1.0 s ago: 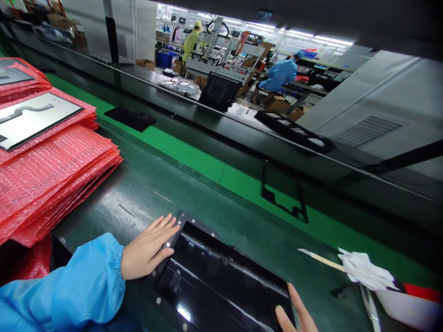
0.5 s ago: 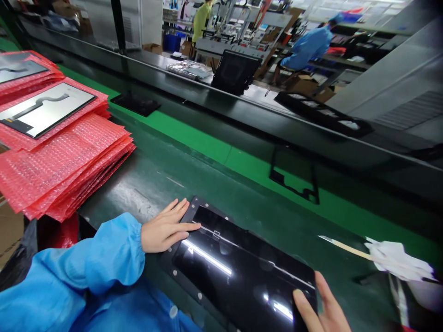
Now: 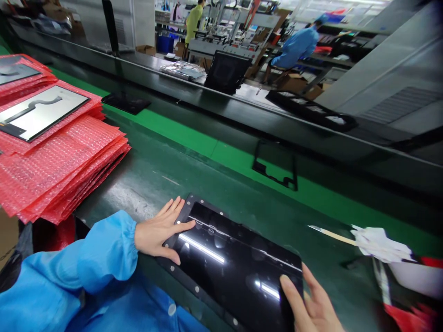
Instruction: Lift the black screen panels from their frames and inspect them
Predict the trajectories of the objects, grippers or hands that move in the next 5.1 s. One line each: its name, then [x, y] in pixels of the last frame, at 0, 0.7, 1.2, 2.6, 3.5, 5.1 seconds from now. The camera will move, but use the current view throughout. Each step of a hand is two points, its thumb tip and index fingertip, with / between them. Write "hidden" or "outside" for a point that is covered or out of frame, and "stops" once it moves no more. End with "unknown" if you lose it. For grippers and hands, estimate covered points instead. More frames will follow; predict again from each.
black glossy screen panel: [235, 267] [223, 260] [226, 249] [229, 261] [233, 273] [292, 229]
left hand: [178, 261]/[196, 222] [196, 227]/[203, 203] [192, 228]/[203, 205] [184, 246]/[193, 221] [173, 256]/[185, 222] [234, 186]/[229, 181]
right hand: [284, 275]/[300, 261] [279, 255]/[281, 247] [280, 258]/[284, 249] [290, 319]/[292, 296] [259, 246]/[253, 224] [424, 274]/[396, 246]

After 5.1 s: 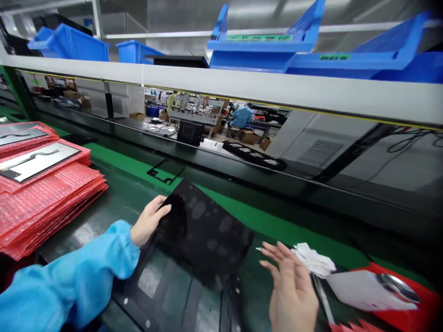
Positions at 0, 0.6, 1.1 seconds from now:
black glossy screen panel: [204, 232] [200, 188] [200, 188]
left hand: [172, 206]/[173, 204] [174, 173]/[171, 170] [172, 176]/[164, 175]
right hand: [281, 257]/[276, 244] [255, 248]/[250, 244] [250, 248]/[244, 244]

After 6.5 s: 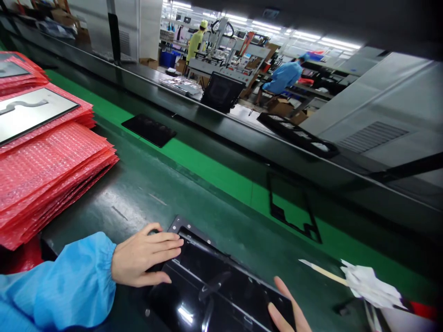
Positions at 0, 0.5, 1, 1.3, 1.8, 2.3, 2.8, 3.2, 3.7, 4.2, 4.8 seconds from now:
black glossy screen panel: [218, 290] [217, 290] [219, 306] [218, 312] [218, 317] [205, 309] [206, 303] [205, 290] [203, 299] [201, 296] [202, 295]
left hand: [168, 277]/[186, 250] [168, 277]/[186, 249] [163, 248]/[177, 232] [161, 251]/[178, 244] [158, 291]/[181, 248] [153, 293]/[180, 251] [178, 254]/[188, 229] [176, 253]/[191, 228] [178, 260]/[188, 229] [144, 284]/[166, 257] [155, 280]/[171, 255]

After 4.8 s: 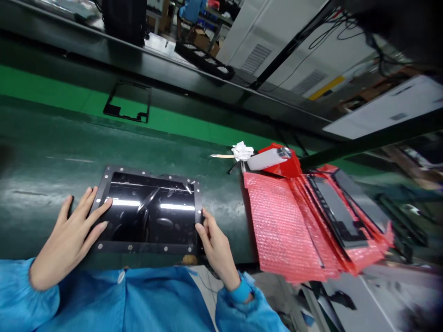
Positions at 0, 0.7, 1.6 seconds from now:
black glossy screen panel: [147, 210] [148, 218] [155, 222]
left hand: [103, 225]/[111, 200] [88, 217]/[101, 195] [108, 221]/[108, 208]
right hand: [200, 223]/[201, 209] [166, 186]/[154, 176] [179, 175]/[174, 168]

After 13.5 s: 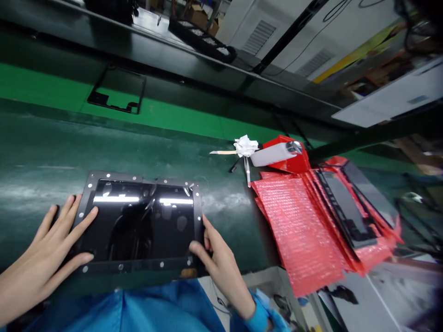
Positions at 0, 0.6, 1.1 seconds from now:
black glossy screen panel: [138, 221] [138, 233] [136, 232]
left hand: [87, 249]/[95, 212] [89, 274]/[80, 219] [95, 282]/[75, 219]
right hand: [197, 238]/[202, 213] [175, 198]/[163, 183] [157, 188]/[150, 183]

